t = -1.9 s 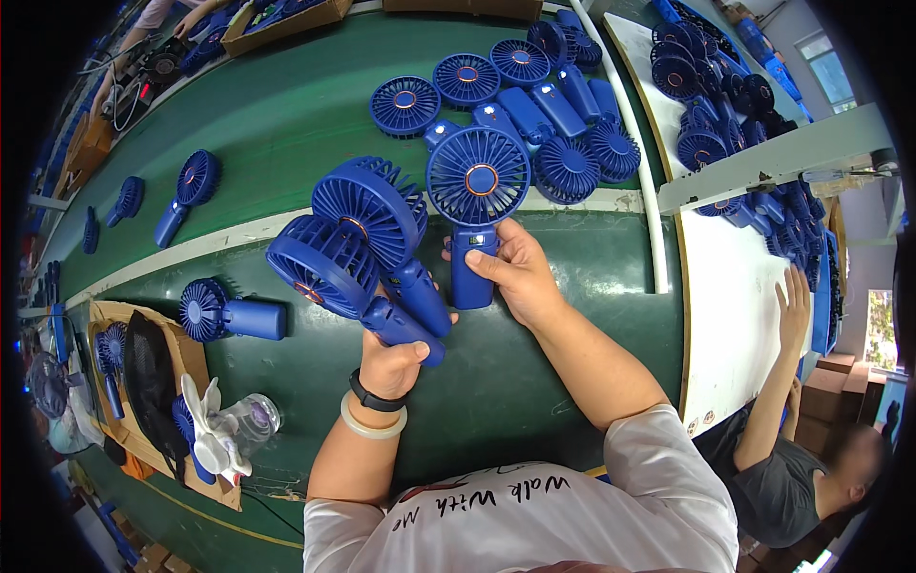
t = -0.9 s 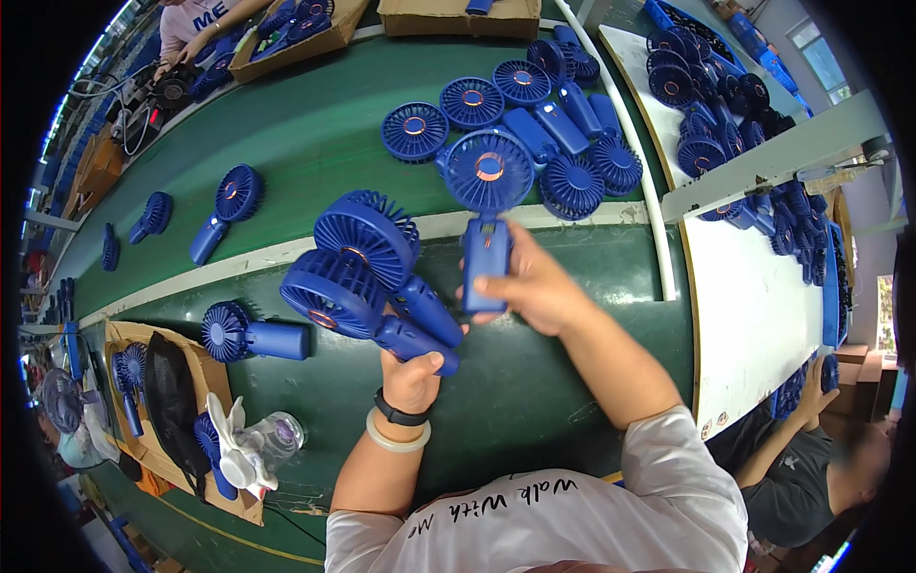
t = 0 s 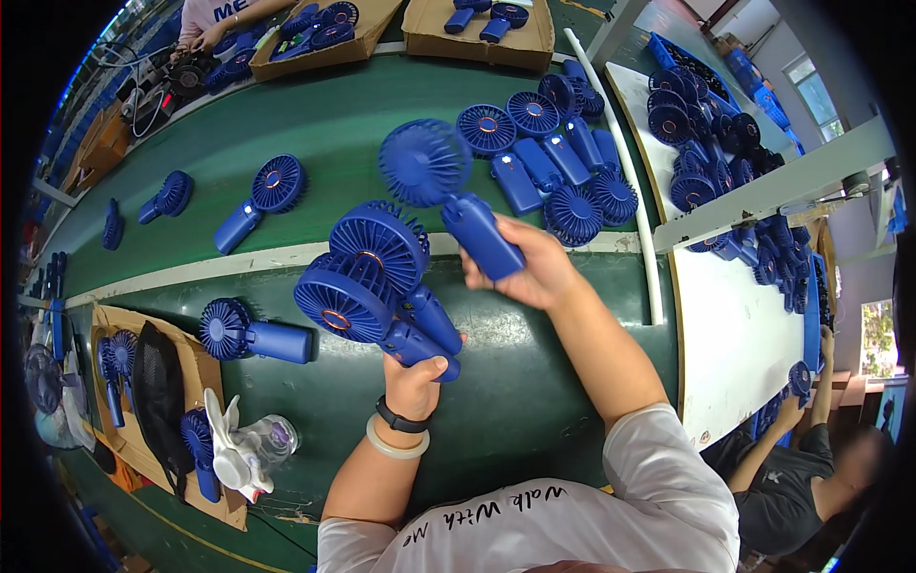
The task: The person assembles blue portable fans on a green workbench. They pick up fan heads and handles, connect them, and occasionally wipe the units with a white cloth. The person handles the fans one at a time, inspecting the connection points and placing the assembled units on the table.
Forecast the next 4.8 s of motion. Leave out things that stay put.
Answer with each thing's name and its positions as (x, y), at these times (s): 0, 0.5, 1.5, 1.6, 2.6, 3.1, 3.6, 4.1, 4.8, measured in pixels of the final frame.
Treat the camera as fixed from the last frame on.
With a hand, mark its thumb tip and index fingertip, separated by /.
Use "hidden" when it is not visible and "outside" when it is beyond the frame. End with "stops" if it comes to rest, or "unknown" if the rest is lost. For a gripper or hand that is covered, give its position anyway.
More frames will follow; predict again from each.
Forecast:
pair of blue portable fans: (379, 294) (390, 293) (405, 301) (399, 299) (474, 280) (522, 339) (696, 323) (760, 314) (760, 314)
blue portable fan: (449, 198) (504, 225) (486, 241) (484, 241) (549, 290) (602, 344) (729, 354) (735, 323) (735, 323)
blue portable fan: (263, 201) (263, 201) (263, 201) (263, 201) (263, 201) (263, 201) (263, 201) (263, 201) (463, 205)
left hand: (445, 358)/(410, 299) (440, 363)/(424, 304) (452, 377)/(431, 293) (446, 378)/(431, 292) (535, 445)/(537, 397) (449, 431)/(445, 399) (366, 369)/(340, 336) (370, 366)/(323, 335) (425, 240)/(414, 205)
right hand: (498, 227)/(457, 227) (525, 258)/(482, 248) (481, 277)/(475, 247) (479, 279)/(471, 252) (582, 297)/(482, 286) (630, 354)/(521, 344) (713, 375)/(725, 358) (634, 319)/(639, 301) (535, 286)/(528, 282)

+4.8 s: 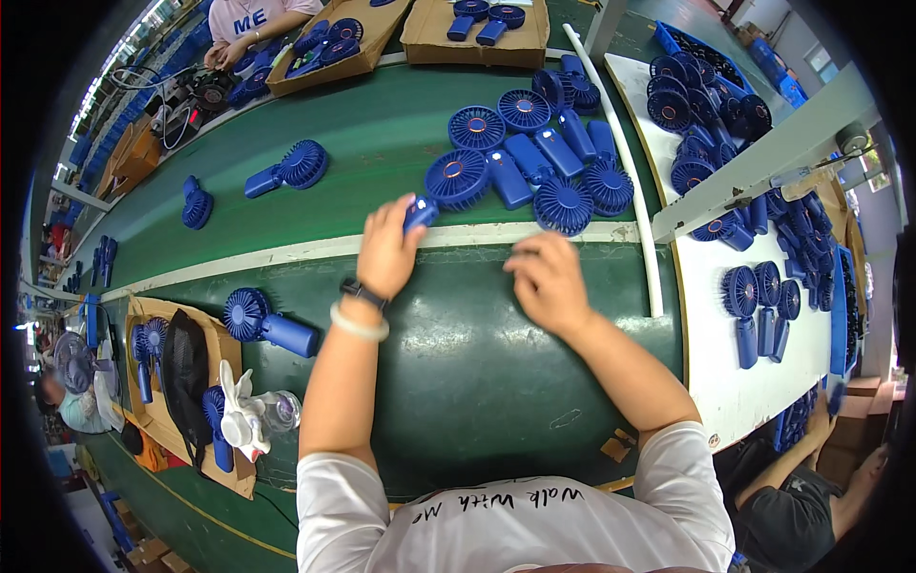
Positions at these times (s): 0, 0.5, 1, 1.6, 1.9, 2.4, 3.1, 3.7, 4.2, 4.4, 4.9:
blue portable fan: (441, 193) (404, 303) (404, 316) (398, 325) (391, 320) (386, 329) (385, 320) (379, 326) (382, 331) (384, 330) (365, 321)
blue portable fan: (551, 189) (570, 204) (571, 335) stops
blue portable fan: (491, 150) (491, 150) (491, 150) (491, 150) (524, 159) (549, 263) (507, 246) (486, 270) (489, 267) (490, 267) (496, 178)
left hand: (424, 231)/(413, 200) (412, 334)/(444, 312) (424, 335)/(454, 309) (472, 354)/(453, 316) (447, 336)/(447, 312) (447, 334)/(446, 309) (433, 334)/(418, 304) (459, 359)/(451, 337) (452, 370)/(446, 307) (452, 368)/(441, 302) (443, 345)/(423, 320)
right hand: (525, 272)/(516, 267) (574, 240)/(598, 187) (518, 353)/(518, 310) (550, 182)/(555, 159) (538, 187)/(555, 161) (586, 292)/(553, 279) (542, 273)/(487, 266) (483, 309)/(477, 275) (483, 304)/(480, 277) (483, 307)/(481, 279) (472, 227)/(474, 193)

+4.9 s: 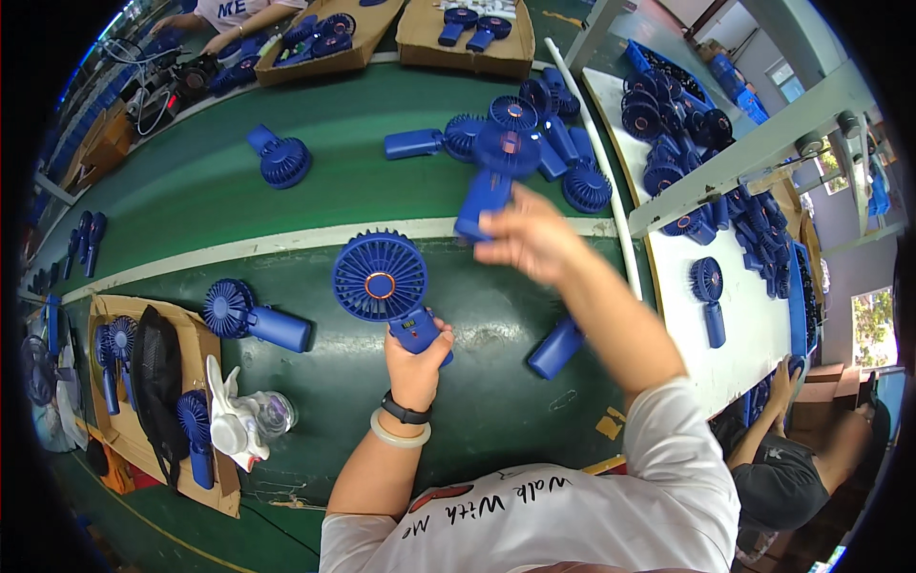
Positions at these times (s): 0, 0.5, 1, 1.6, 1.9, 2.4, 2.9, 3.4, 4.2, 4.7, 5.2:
blue portable fan: (395, 298) (418, 292) (409, 293) (394, 305) (394, 304) (393, 306) (394, 315) (392, 287) (376, 300) stops
blue portable fan: (497, 175) (506, 38) (506, 38) hidden hidden hidden hidden hidden hidden hidden hidden
blue portable fan: (441, 140) (451, 141) (443, 166) (442, 272) (442, 271) (439, 267) (464, 265) (480, 260) (484, 253) (482, 253) (469, 263)
left hand: (446, 334)/(426, 311) (457, 334)/(437, 313) (458, 339)/(438, 298) (438, 360)/(447, 286) (439, 358)/(445, 288) (446, 361)/(446, 286) (459, 358)/(439, 294) (456, 330)/(423, 305) (449, 339)/(424, 307) stops
right hand: (483, 216)/(479, 187) (430, 142)/(434, 127) (455, 204)/(471, 160) (491, 272)/(494, 271) (466, 306)/(469, 279) (510, 267)/(512, 238) (468, 298)/(464, 269) (472, 295)/(471, 257) (468, 309)/(472, 252) (466, 310)/(470, 255) (474, 298)/(459, 269)

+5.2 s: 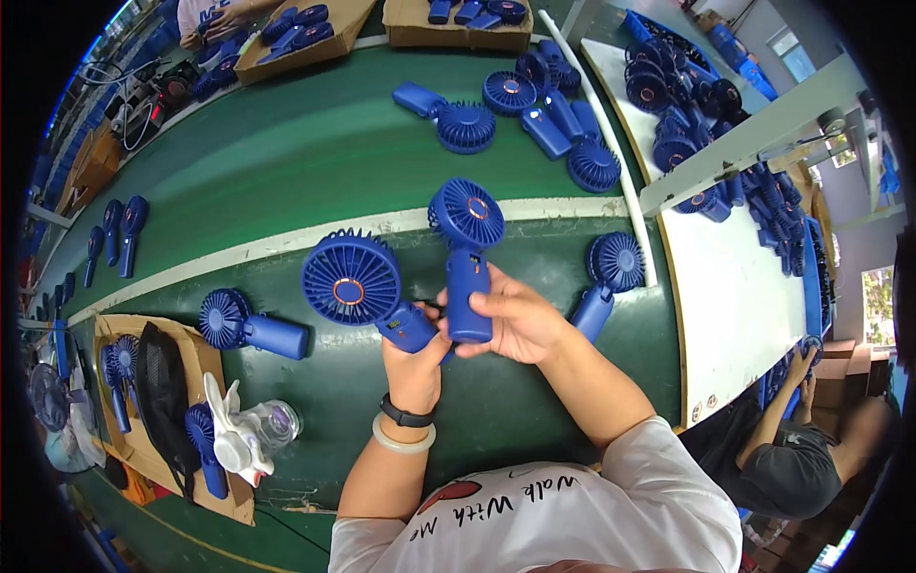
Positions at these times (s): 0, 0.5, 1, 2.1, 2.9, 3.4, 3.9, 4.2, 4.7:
blue portable fan: (467, 254) (480, 9) (472, 10) hidden hidden hidden hidden hidden hidden
blue portable fan: (449, 119) (449, 119) (419, 159) (432, 254) (473, 234) (485, 232) (499, 232) (436, 298) (454, 333)
left hand: (449, 331)/(419, 302) (451, 328)/(422, 299) (453, 331)/(422, 304) (454, 332)/(422, 302) (448, 334)/(417, 306) (447, 334)/(418, 306) (441, 339)/(418, 297) (420, 348)/(430, 281) (415, 360)/(436, 274)
right hand: (475, 291)/(457, 259) (482, 38)/(484, 29) (441, 170)/(444, 140) (481, 287)/(458, 250) (477, 268)/(468, 240) (477, 266)/(470, 240) (475, 266)/(469, 240) (453, 329)/(428, 286) (631, 290)/(633, 269)

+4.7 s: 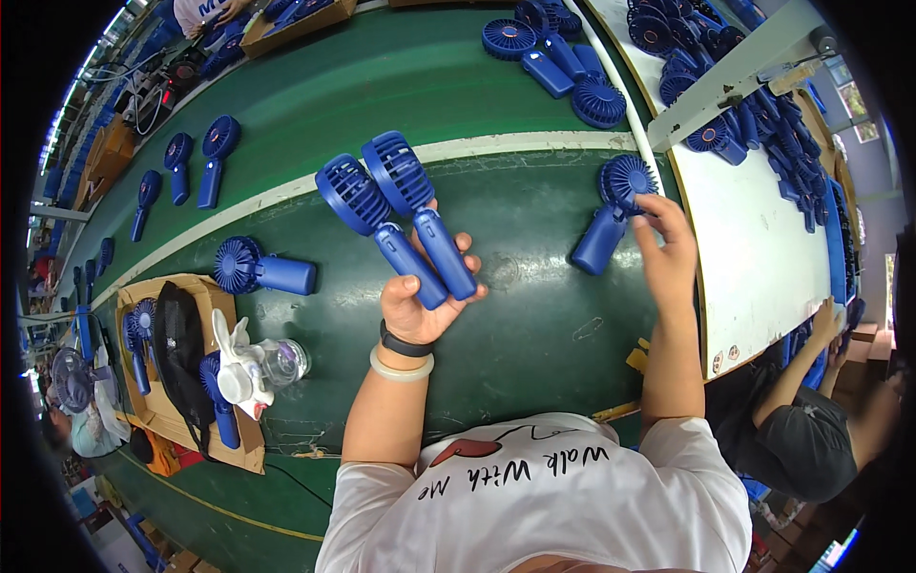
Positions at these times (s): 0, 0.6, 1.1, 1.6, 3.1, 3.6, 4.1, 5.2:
blue portable fan: (615, 211) (615, 211) (586, 209) (522, 135) (508, 160) (506, 154) (512, 165) (497, 183)
left hand: (411, 282)/(435, 203) (446, 262)/(426, 213) (458, 266)/(431, 220) (455, 272)/(427, 223) (453, 273)/(426, 225) (449, 272)/(425, 226) (446, 295)/(435, 222) (464, 293)/(440, 225)
right hand: (638, 221)/(638, 199) (470, 302)/(485, 294) (557, 280)/(565, 257) (516, 197)/(509, 154) (507, 239)/(493, 166) (523, 202)/(502, 173) (533, 181)/(496, 173) (493, 216)/(489, 183)

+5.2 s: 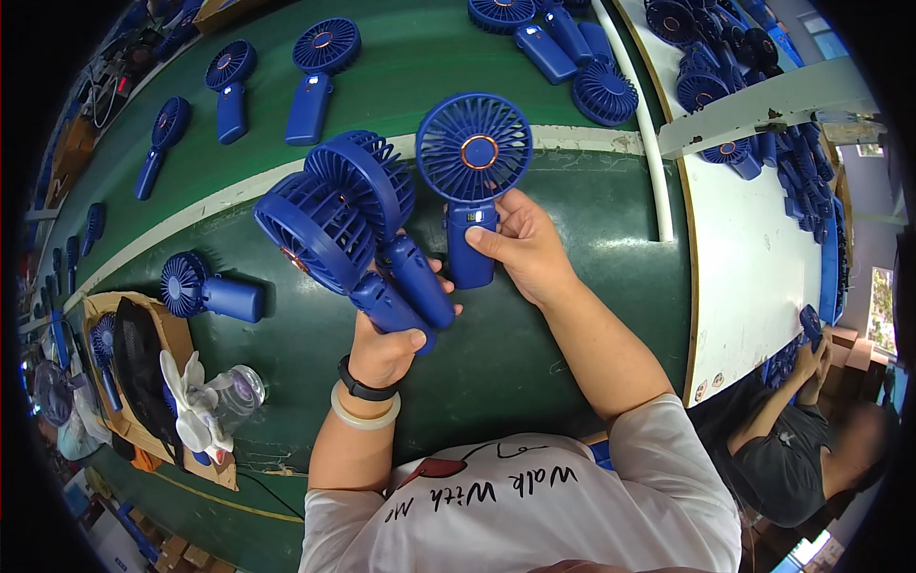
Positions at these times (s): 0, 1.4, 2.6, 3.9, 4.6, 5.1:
blue portable fan: (341, 265) (302, 290) (315, 276) (443, 247) (643, 261) (778, 242)
blue portable fan: (474, 189) (399, 221) (407, 213) (575, 257) (685, 297) (745, 233)
blue portable fan: (386, 226) (348, 252) (363, 242) (508, 241) (661, 276) (764, 235)
left hand: (428, 336)/(403, 243) (355, 368)/(390, 250) (376, 352)/(402, 243) (492, 373)/(427, 295) (508, 430)/(532, 393) (511, 402)/(539, 362)
right hand: (467, 233)/(464, 189) (472, 272)/(461, 250) (456, 281)/(462, 279) (613, 301)/(477, 254) (661, 357)/(649, 273) (735, 249)/(766, 239)

